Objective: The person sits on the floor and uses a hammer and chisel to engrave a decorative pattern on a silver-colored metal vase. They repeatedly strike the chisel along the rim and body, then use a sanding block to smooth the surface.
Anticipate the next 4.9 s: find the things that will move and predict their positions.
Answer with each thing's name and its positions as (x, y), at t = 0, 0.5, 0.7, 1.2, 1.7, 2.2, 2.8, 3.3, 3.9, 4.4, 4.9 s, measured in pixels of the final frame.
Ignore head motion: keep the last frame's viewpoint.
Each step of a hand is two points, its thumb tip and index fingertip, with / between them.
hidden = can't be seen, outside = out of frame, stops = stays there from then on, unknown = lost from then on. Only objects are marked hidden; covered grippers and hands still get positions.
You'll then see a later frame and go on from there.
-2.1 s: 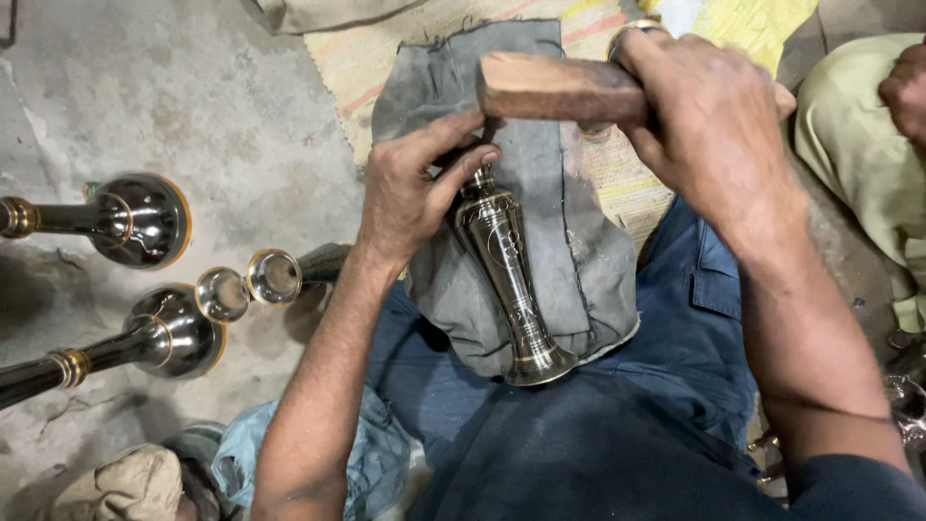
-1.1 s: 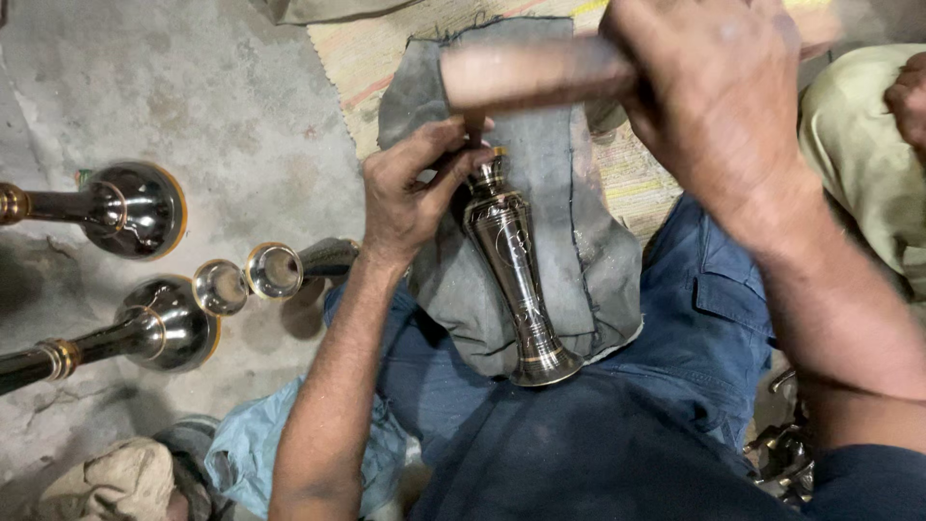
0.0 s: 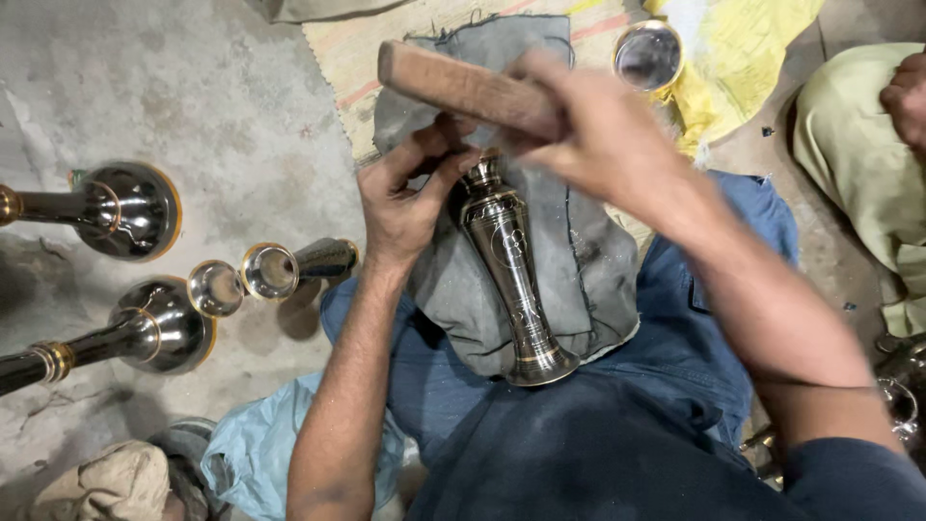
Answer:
wooden block mallet: (506, 104) (534, 112) (577, 79) (632, 75) (604, 63) (628, 101) (634, 80) (574, 64) (566, 72) (493, 113) (548, 107)
thin metal chisel: (451, 136) (511, 120) (511, 123) (515, 124) (471, 123) (477, 121) (481, 148) (450, 147) (457, 157) (429, 139) (515, 119)
left hand: (468, 159)/(461, 138) (505, 150)/(505, 105) (503, 152)/(503, 111) (505, 151)/(505, 116) (481, 148)/(461, 115) (483, 151)/(484, 117) (480, 164)/(477, 134) (465, 158)/(454, 139) (473, 169)/(472, 154) (446, 155)/(435, 130) (511, 145)/(514, 100)
right hand: (520, 145)/(511, 85) (511, 156)/(507, 153) (563, 124)/(583, 78) (636, 118)/(655, 71) (622, 76)/(619, 40) (639, 128)/(648, 79) (642, 98)/(647, 64) (608, 65)/(590, 28) (578, 73)/(566, 35) (488, 164)/(495, 133) (526, 157)/(532, 120)

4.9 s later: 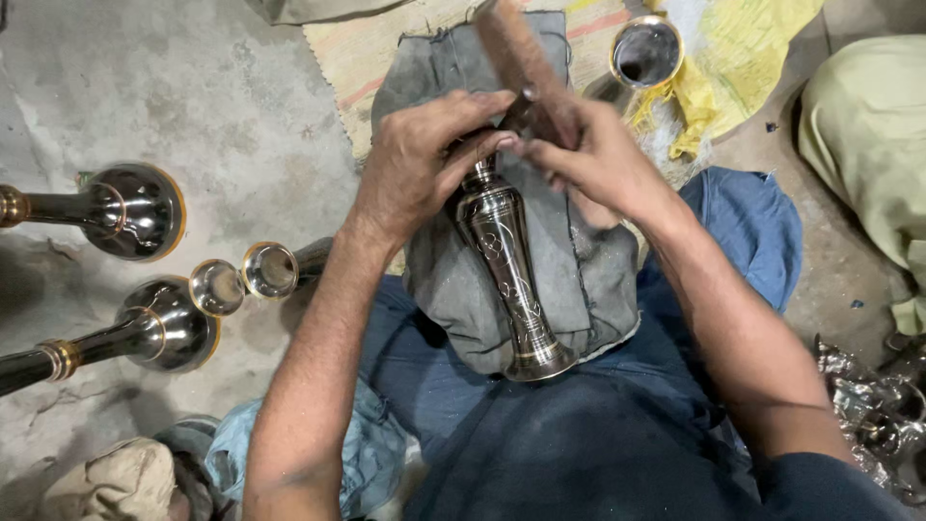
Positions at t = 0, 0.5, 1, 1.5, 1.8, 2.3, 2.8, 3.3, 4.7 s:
wooden block mallet: (547, 104) (658, 90) (598, 53) (612, 79) (614, 101) (627, 94) (601, 57) (527, 36) (557, 66)
thin metal chisel: (512, 116) (520, 130) (474, 114) (490, 121) (492, 127) (474, 133) (458, 138) (436, 130) (506, 116)
left hand: (508, 142)/(511, 96) (509, 158)/(513, 113) (483, 145)/(467, 108) (493, 149)/(482, 109) (487, 151)/(481, 110) (486, 159)/(485, 119) (466, 157)/(455, 123) (458, 159)/(439, 143) (502, 148)/(499, 101)
right hand: (526, 154)/(532, 117) (629, 119)/(656, 86) (624, 82)/(624, 38) (624, 110)/(638, 54) (634, 128)/(653, 83) (646, 106)/(652, 70) (619, 77)/(623, 36) (570, 50)/(585, 28) (540, 135)/(559, 73)

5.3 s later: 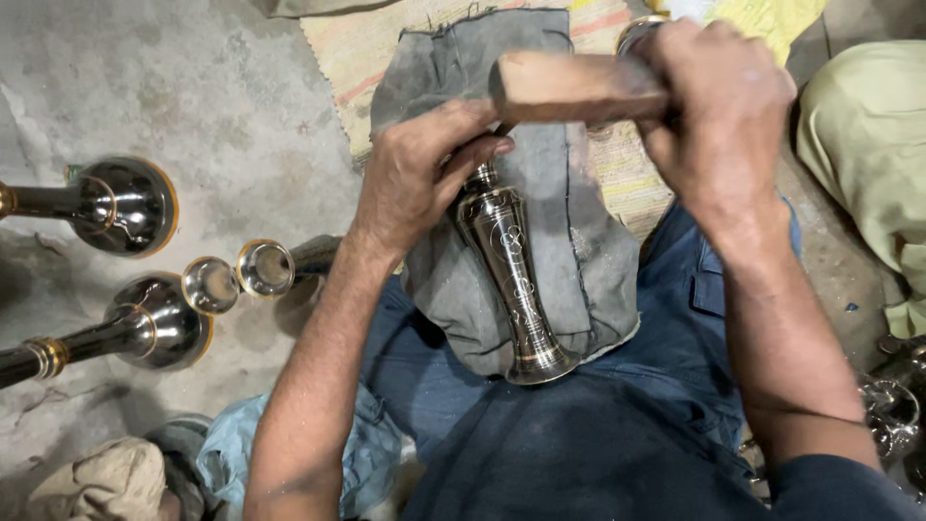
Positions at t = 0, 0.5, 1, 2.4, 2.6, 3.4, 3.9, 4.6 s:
wooden block mallet: (629, 87) (592, 29) (616, 81) hidden (544, 59) (528, 118) (522, 100) (624, 100)
thin metal chisel: (501, 130) (468, 115) (485, 125) (442, 136) (462, 143) (493, 119) (494, 111) (515, 121)
left hand: (503, 148)/(500, 105) (475, 143)/(455, 104) (482, 152)/(474, 110) (462, 155)/(442, 137) (473, 160)/(463, 143) (489, 146)/(480, 106) (491, 142)/(479, 95) (512, 144)/(513, 101)
right hand: (642, 105)/(656, 62) (621, 70)/(632, 35) (635, 107)/(647, 64) unknown

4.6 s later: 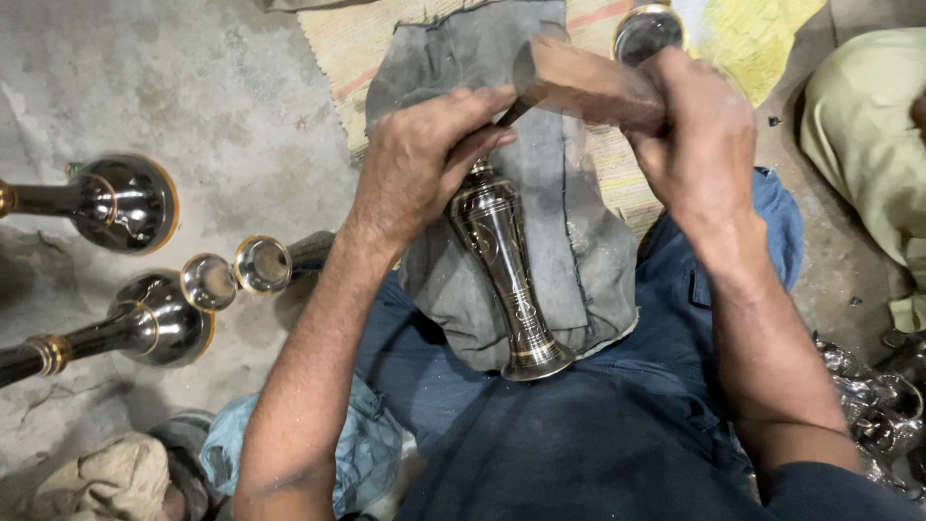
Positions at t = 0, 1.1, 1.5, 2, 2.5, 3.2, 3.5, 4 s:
wooden block mallet: (622, 93) (623, 85) (638, 63) (595, 57) (560, 82) (524, 109) (527, 108) (577, 68)
thin metal chisel: (511, 114) (483, 111) (483, 127) (449, 137) (442, 136) (415, 125) (484, 117) (492, 99)
left hand: (509, 138)/(509, 94) (483, 139)/(476, 97) (480, 153)/(482, 111) (460, 150)/(450, 118) (462, 154)/(450, 144) (430, 139)/(419, 109) (482, 138)/(473, 100) (494, 136)/(491, 90)
right hand: (649, 118)/(660, 84) (641, 114)/(660, 65) (652, 98)/(664, 48) (621, 71)/(626, 14) unknown

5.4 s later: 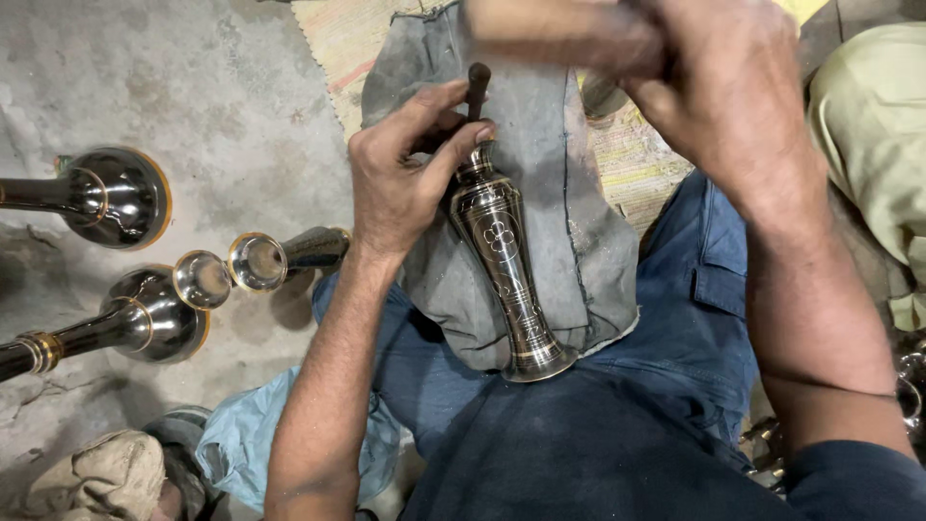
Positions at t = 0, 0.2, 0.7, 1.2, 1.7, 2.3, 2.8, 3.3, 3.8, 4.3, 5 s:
wooden block mallet: (615, 39) (624, 55) (636, 66) (636, 80) (614, 176) hidden hidden hidden hidden hidden hidden
thin metal chisel: (476, 98) (480, 107) (501, 104) (382, 176) (442, 329) (314, 365) (351, 278) (391, 187) (394, 169) (459, 230) (446, 186)
engraved metal vase: (502, 260) (502, 260) (502, 260) (502, 260) (502, 260) (502, 260) (502, 260) (502, 260) (502, 260) (529, 321) (519, 326)
grey sanding block: hidden hidden hidden hidden hidden hidden hidden hidden hidden (488, 194) (474, 165)
left hand: (484, 136)/(466, 90) (488, 136)/(470, 89) (498, 141)/(493, 95) (417, 189)/(403, 159) (455, 341)/(456, 329) (321, 363)/(308, 363) (357, 337)/(346, 318) (385, 163)/(373, 144) (381, 143)/(391, 145) (495, 227)/(447, 194) (484, 206)/(441, 166)
right hand: (645, 75)/(642, 8) (643, 84)/(643, 28) (622, 111)/(645, 58) (613, 143)/(653, 112) (577, 195)/(592, 149) (591, 193)/(589, 150) (584, 193)/(579, 150) (590, 184)/(587, 139) (505, 171)/(515, 111) (562, 223)/(561, 210) (511, 146)/(502, 116)

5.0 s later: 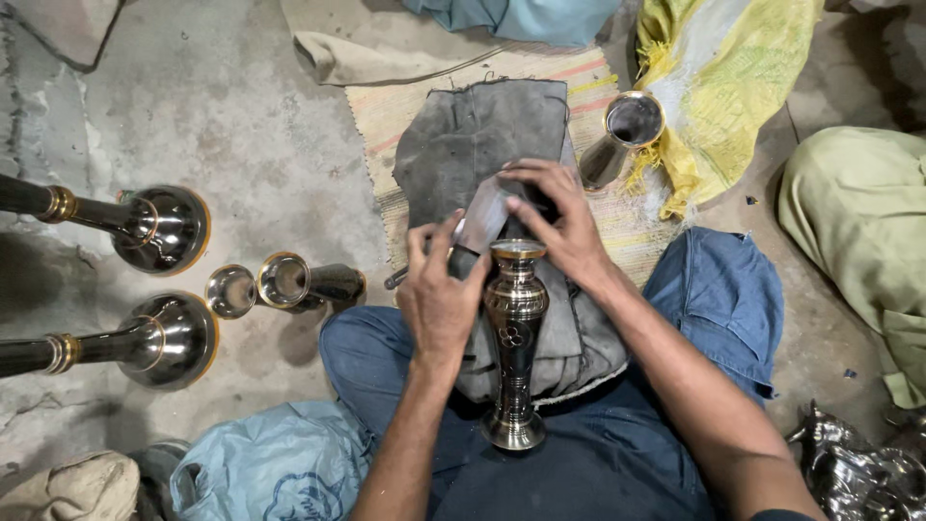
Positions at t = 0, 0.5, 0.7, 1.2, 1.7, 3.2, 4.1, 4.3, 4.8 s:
thin metal chisel: (457, 234) (459, 246) (465, 234) (452, 241) (444, 249) (438, 265) (444, 258) (445, 253) (446, 249)
grey sanding block: (483, 217) (484, 215) (487, 205) (482, 215) (466, 225) (463, 234) stops
left hand: (490, 254)/(454, 217) (475, 253)/(467, 230) (470, 245)/(466, 228) (454, 248)/(451, 227) (440, 273)/(446, 241) (442, 283)/(452, 249) (440, 277)/(450, 241) stops
right hand: (516, 202)/(510, 177) (502, 233)/(500, 206) (487, 236)/(481, 217) (480, 248)/(472, 177) (463, 267)/(459, 195) (468, 279)/(463, 194) stops

